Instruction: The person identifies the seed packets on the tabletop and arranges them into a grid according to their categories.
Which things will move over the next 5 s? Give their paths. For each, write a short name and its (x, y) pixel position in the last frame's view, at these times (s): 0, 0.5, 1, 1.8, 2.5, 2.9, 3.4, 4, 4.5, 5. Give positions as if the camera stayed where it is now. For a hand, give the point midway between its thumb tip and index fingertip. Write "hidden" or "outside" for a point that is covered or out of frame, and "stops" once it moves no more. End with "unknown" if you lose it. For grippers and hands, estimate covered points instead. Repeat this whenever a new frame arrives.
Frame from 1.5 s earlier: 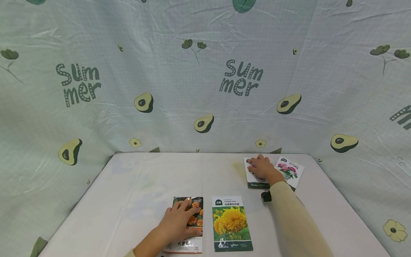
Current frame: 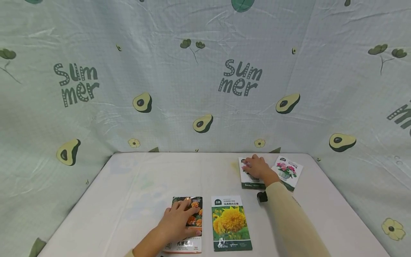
white seed packet with pink flowers: (252, 173) (251, 173) (249, 173) (245, 173) (242, 174) (241, 174) (240, 174) (237, 174) stops
right hand: (241, 165) (239, 166) (237, 166) (234, 166) (231, 166) (230, 166) (229, 166) (227, 166) stops

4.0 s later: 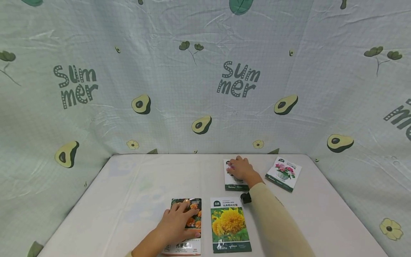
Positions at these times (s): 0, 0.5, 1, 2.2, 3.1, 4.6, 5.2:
white seed packet with pink flowers: (236, 175) (235, 175) (234, 175) (230, 175) (224, 175) (217, 176) (215, 176)
right hand: (225, 167) (224, 168) (224, 167) (219, 169) (215, 169) (207, 169) (205, 169)

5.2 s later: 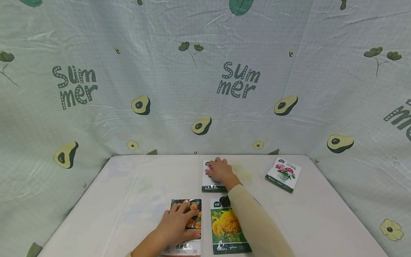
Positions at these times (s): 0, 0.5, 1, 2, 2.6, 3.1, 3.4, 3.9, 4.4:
white seed packet with pink flowers: (215, 176) (213, 176) (210, 176) (206, 176) (203, 176) (201, 176) (199, 177) (197, 177) (193, 177)
right hand: (205, 170) (202, 170) (201, 170) (197, 170) (195, 170) (192, 171) (190, 171) (187, 171) (185, 171)

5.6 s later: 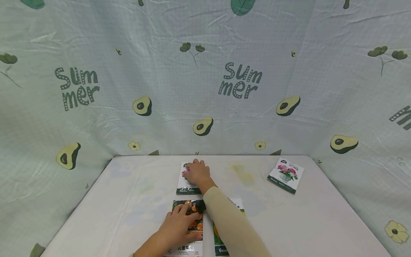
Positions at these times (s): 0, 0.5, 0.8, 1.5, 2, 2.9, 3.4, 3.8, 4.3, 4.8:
right hand: (182, 171) (181, 170) (181, 170) (180, 170) (185, 161) (230, 151) (249, 157) (267, 160) (281, 163) (281, 164)

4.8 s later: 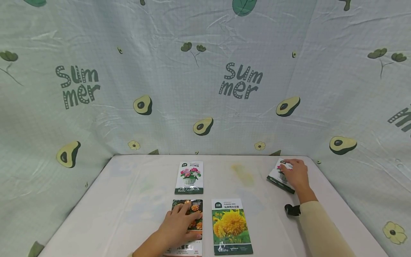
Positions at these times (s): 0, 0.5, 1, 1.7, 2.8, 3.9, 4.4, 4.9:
right hand: (280, 164) (279, 164) (277, 166) (276, 167) (274, 168) (272, 168) stops

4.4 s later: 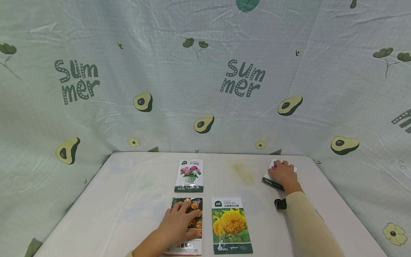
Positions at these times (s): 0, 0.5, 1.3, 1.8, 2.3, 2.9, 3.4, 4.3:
white seed packet with pink flowers: (280, 176) (278, 177) (275, 176) (272, 175) (270, 176) (267, 176) (265, 177) (261, 176)
right hand: (271, 167) (270, 168) (267, 168) (264, 168) (262, 168) (258, 168) (257, 168) (252, 168)

